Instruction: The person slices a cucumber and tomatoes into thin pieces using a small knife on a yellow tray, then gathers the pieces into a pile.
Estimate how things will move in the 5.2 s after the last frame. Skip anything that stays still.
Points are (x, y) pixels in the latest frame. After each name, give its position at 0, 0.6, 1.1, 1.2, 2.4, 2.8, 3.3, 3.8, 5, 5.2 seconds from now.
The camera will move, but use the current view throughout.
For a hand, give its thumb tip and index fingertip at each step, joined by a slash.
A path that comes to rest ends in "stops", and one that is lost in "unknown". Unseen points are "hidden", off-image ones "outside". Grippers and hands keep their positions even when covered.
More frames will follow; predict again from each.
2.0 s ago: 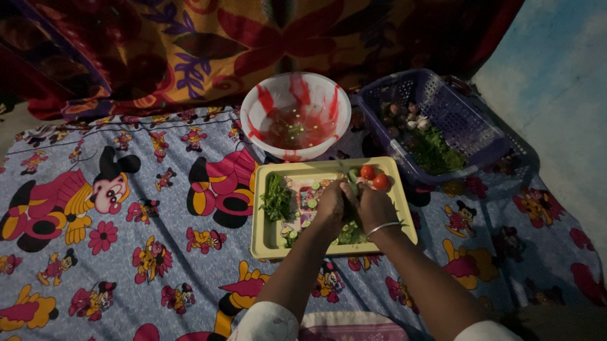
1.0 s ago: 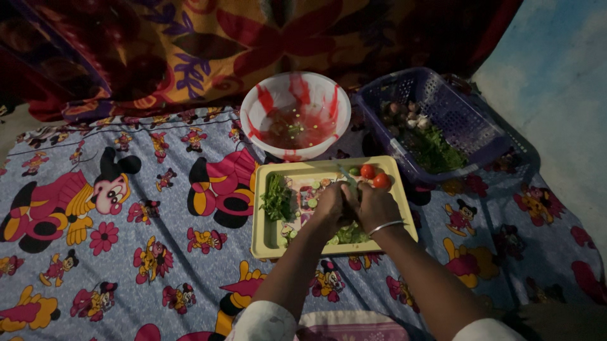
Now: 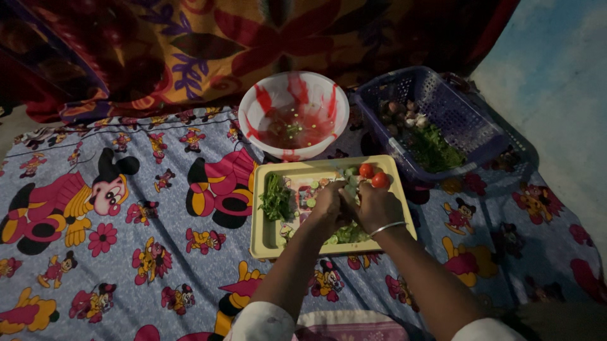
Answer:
left hand: (341, 182)/(351, 194) (338, 179)/(347, 183) (343, 181)/(353, 192) (342, 182)/(355, 190) (343, 180)/(354, 201) (340, 179)/(348, 183) (336, 173)/(349, 188) (344, 184)/(352, 194) (336, 172)/(346, 175) (337, 174)/(348, 178)

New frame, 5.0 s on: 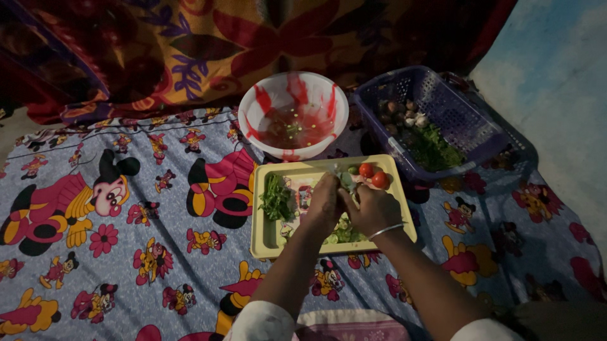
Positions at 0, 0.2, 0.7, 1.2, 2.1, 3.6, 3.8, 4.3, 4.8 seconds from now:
left hand: (335, 173)/(345, 176) (336, 175)/(347, 179) (341, 182)/(342, 192) (341, 179)/(345, 189) (337, 171)/(348, 173) (345, 176)/(353, 180) (339, 177)/(351, 177) (342, 175)/(354, 176) (344, 177)/(354, 182)
right hand: (341, 192)/(358, 195) (339, 194)/(359, 193) (336, 198)/(355, 183) (340, 193)/(355, 189) (349, 185)/(352, 182) (344, 191)/(363, 182) (347, 187)/(362, 190) (344, 188)/(363, 193) (344, 192)/(362, 178)

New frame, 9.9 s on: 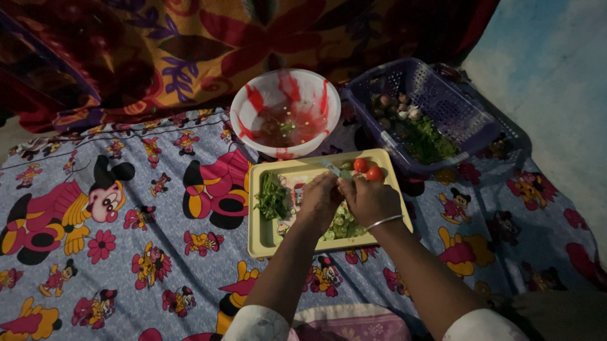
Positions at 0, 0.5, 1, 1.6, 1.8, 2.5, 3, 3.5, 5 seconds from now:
small knife with blue handle: (340, 173) (342, 173) (341, 174) (341, 174) (341, 176) (342, 176) (339, 175) (338, 181) (340, 186)
green cucumber: (338, 179) (342, 185) (339, 181) (336, 179) (338, 180) (341, 185) (335, 181) (330, 179) (339, 195)
left hand: (332, 173)/(339, 174) (337, 177)/(348, 180) (335, 176)/(344, 178) (333, 172)/(337, 170) (331, 173)/(339, 177) (334, 178)/(343, 182) (331, 178)/(341, 181) (326, 172)/(332, 179) (342, 196)/(343, 200)
right hand: (340, 181)/(355, 177) (336, 189)/(356, 178) (337, 184)/(353, 173) (341, 180)/(355, 192) (336, 189)/(355, 185) (334, 189)/(357, 179) (335, 184)/(354, 186) (340, 194)/(352, 190) (355, 203)/(357, 200)

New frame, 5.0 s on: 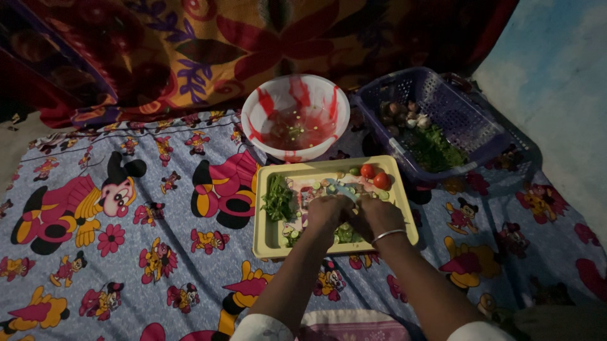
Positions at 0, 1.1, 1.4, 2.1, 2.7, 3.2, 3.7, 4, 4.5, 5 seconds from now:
small knife with blue handle: (345, 191) (344, 194) (343, 190) (345, 192) (346, 190) (346, 207) (373, 227) (384, 231) (386, 229) (382, 226)
left hand: (347, 201)/(348, 205) (344, 195)/(348, 201) (350, 198)/(352, 205) (353, 196)/(342, 191) (347, 202)/(347, 202) (324, 217)/(327, 215) (336, 213)/(332, 214) (352, 184)/(354, 170) (366, 183)/(363, 172) (360, 198)/(355, 191)
right hand: (360, 209)/(362, 206) (353, 214)/(364, 215) (360, 204)/(362, 197) (352, 209)/(362, 212) (363, 202)/(362, 188) (357, 224)/(352, 206) (374, 243)/(375, 232) (386, 239)/(386, 231) (387, 235)/(381, 235) (378, 237)/(376, 238)

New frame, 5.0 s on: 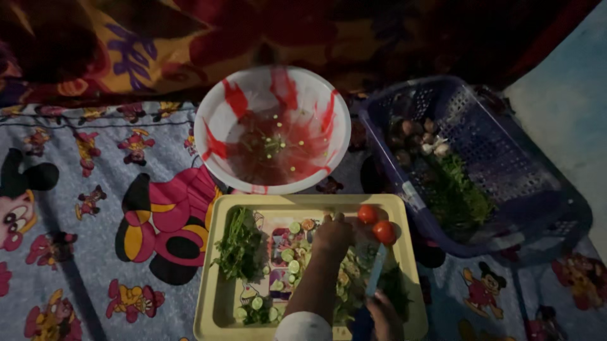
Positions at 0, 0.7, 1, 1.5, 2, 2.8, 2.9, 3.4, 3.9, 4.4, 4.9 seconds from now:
small green cucumber piece: hidden (309, 274) (308, 283) (309, 315) (308, 312) (313, 307) (313, 312) stops
left hand: (352, 244)/(347, 232) (310, 272)/(321, 268) (305, 276)/(316, 286) (305, 299)/(324, 319) (303, 303)/(321, 316) (310, 301)/(322, 313) (309, 299)/(323, 315) (313, 303)/(322, 292) (314, 304)/(326, 307) (313, 302)/(325, 306) (311, 306)/(322, 295)
right hand: (370, 291)/(366, 286) (327, 262)/(318, 272) (322, 276)/(321, 290) (322, 305)/(323, 300) (317, 303)/(324, 309) (322, 310)/(318, 315) (322, 310)/(320, 314) (323, 306)/(323, 308) (325, 310)/(323, 312) (325, 305)/(327, 310) (323, 307)/(325, 307)

